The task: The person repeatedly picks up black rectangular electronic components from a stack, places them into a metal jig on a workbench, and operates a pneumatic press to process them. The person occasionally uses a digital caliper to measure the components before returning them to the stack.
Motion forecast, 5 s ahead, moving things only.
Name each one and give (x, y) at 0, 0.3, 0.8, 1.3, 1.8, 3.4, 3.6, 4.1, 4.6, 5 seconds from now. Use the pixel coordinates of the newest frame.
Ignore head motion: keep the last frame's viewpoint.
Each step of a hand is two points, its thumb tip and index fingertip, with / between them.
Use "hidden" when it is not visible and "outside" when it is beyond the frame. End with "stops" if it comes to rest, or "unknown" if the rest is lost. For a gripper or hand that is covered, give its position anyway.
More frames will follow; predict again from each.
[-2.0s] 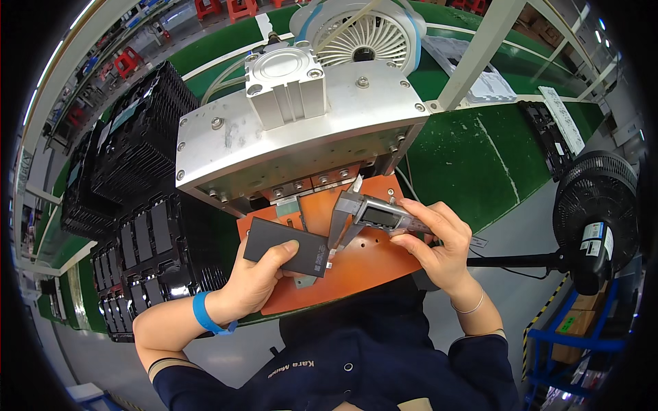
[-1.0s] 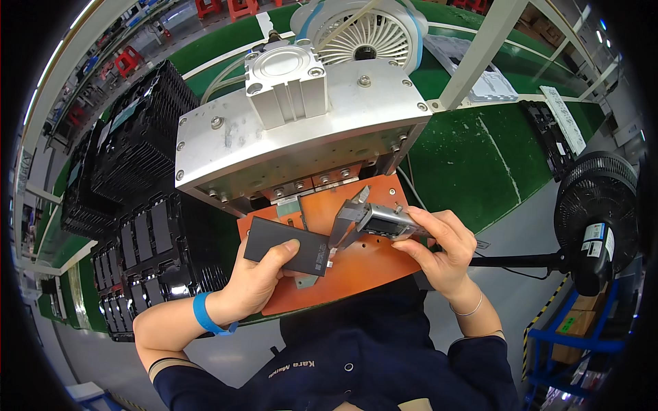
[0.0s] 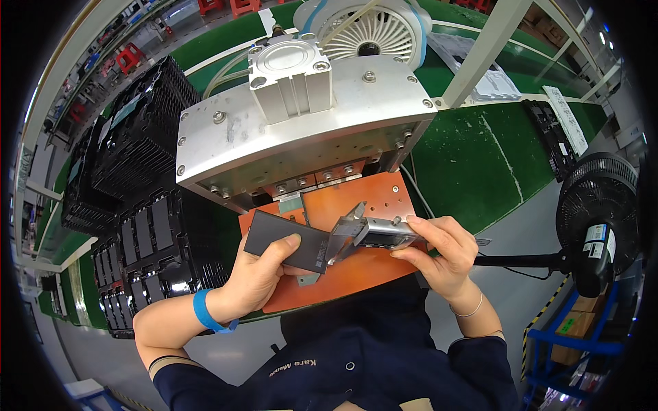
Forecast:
digital caliper: (385, 233) (389, 228) (390, 220) (390, 221) (389, 222) (446, 166) stops
black plastic tray of cells: (158, 253) (158, 253) (158, 253) (158, 253) (158, 253) (158, 253) (164, 260) (154, 262) (99, 293) (119, 285)
black rectangular battery cell: (288, 241) (289, 242) (290, 243) (290, 242) (290, 242) (145, 297) (147, 295) (131, 296) (93, 324) (113, 312)
left hand: (292, 236)/(300, 227) (293, 234)/(313, 232) (296, 237)/(316, 234) (295, 238)/(307, 228) (295, 237)/(305, 227) (137, 305)/(128, 300) (141, 309)/(135, 305) (120, 308)/(117, 291) (92, 335)/(89, 324) (108, 317)/(108, 315)
right hand: (393, 253)/(408, 217) (396, 249)/(412, 212) (398, 242)/(414, 206) (398, 243)/(413, 206) (398, 244)/(413, 206) (459, 172)/(465, 156) (497, 377)/(436, 379) unknown

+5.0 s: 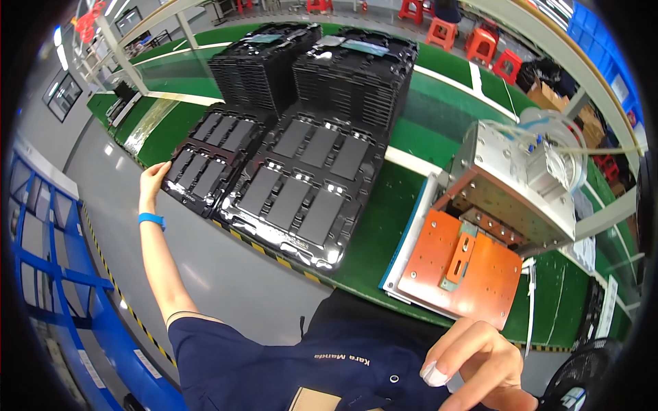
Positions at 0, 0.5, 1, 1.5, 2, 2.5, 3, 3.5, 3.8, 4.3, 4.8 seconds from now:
black rectangular battery cell: (291, 139) (291, 139) (295, 134) (296, 133) (292, 136) (284, 116) (367, 157) (373, 155) stops
black rectangular battery cell: (349, 157) (349, 157) (345, 164) (343, 168) (339, 167) (405, 214) (487, 281) (477, 273) stops
left hand: (167, 164)/(167, 163) (176, 147)/(164, 140) (298, 139)/(276, 134) (304, 137)/(279, 135) (298, 132)/(285, 137) (286, 109)/(283, 121) (367, 151)/(348, 160) (423, 329)/(461, 297) (419, 334)/(456, 304) stops
right hand: (543, 410)/(435, 410) (417, 261)/(417, 254) (349, 153)/(355, 151) (345, 151)/(350, 147) (342, 150)/(345, 144) (352, 154)/(358, 150) (482, 292)/(482, 270) (475, 273)/(477, 256) (473, 274)/(478, 251) (473, 274)/(478, 251) (467, 293)/(482, 266)

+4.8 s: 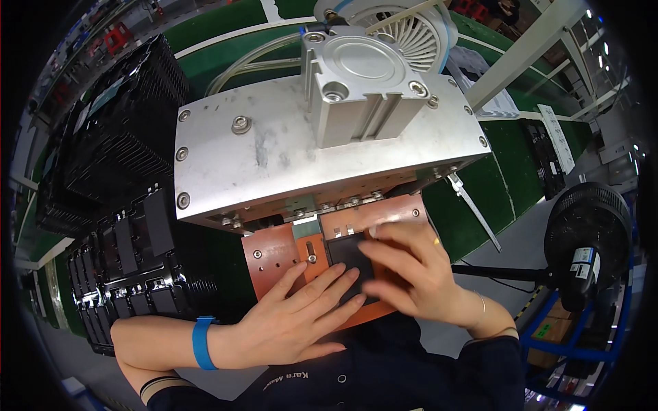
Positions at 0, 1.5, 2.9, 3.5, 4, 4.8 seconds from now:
black rectangular battery cell: (158, 221) (158, 221) hidden (351, 267) (354, 271) (346, 246)
black rectangular battery cell: (352, 266) (348, 248) hidden (109, 253) stops
left hand: (342, 349)/(359, 297) (339, 328)/(350, 284) (118, 244)/(109, 225) (320, 340)/(330, 299) (345, 345)/(359, 292) (339, 336)/(347, 274)
right hand: (368, 282)/(362, 250) (382, 266)/(378, 219) (208, 260)/(187, 249) (376, 250)/(362, 243) (364, 244)/(347, 226) (360, 292)/(359, 261)

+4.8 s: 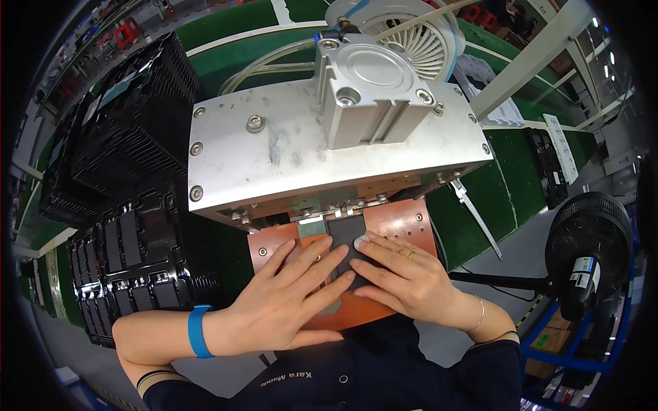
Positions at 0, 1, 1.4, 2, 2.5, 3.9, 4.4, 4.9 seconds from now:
black rectangular battery cell: (350, 247) (351, 243) (359, 248) (130, 225) (154, 233) stops
black rectangular battery cell: (112, 244) (112, 244) (112, 244) (113, 245) (115, 246) (287, 302) (335, 306) (330, 303)
left hand: (339, 336)/(349, 274) (337, 324)/(347, 276) (340, 307)/(342, 275) (134, 227)/(139, 231) (119, 237)/(107, 243) (277, 311)/(287, 299) (324, 315)/(327, 307) (317, 310)/(326, 305)
right hand: (362, 293)/(361, 262) (374, 302)/(357, 260) (379, 250)/(389, 225) (349, 311)/(347, 296) (302, 332)/(295, 328) (291, 302)/(313, 292) (342, 273)/(339, 298) (354, 259)/(346, 296)

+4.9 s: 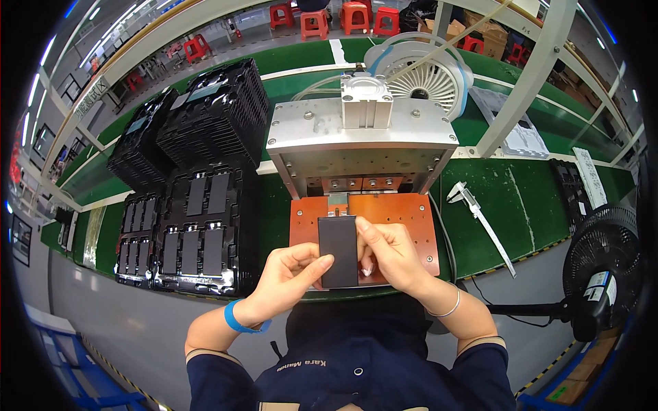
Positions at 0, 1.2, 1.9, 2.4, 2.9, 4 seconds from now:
black rectangular battery cell: (338, 252) (172, 191) hidden hidden hidden (180, 189)
black rectangular battery cell: (196, 195) (196, 195) (200, 197) (202, 190) (197, 177) (237, 178)
black rectangular battery cell: (190, 253) (190, 253) (190, 253) (190, 253) hidden (371, 248)
left hand: (328, 258)/(337, 263) (175, 196)/(177, 193) (208, 192)/(192, 186) (212, 190)/(196, 190) (196, 163)/(195, 178) (351, 310)/(371, 263)
right hand: (362, 221)/(355, 259) (331, 257)/(337, 261) (317, 274)/(318, 270) (216, 248)/(209, 245) (203, 261)/(201, 253) (381, 234)/(371, 219)

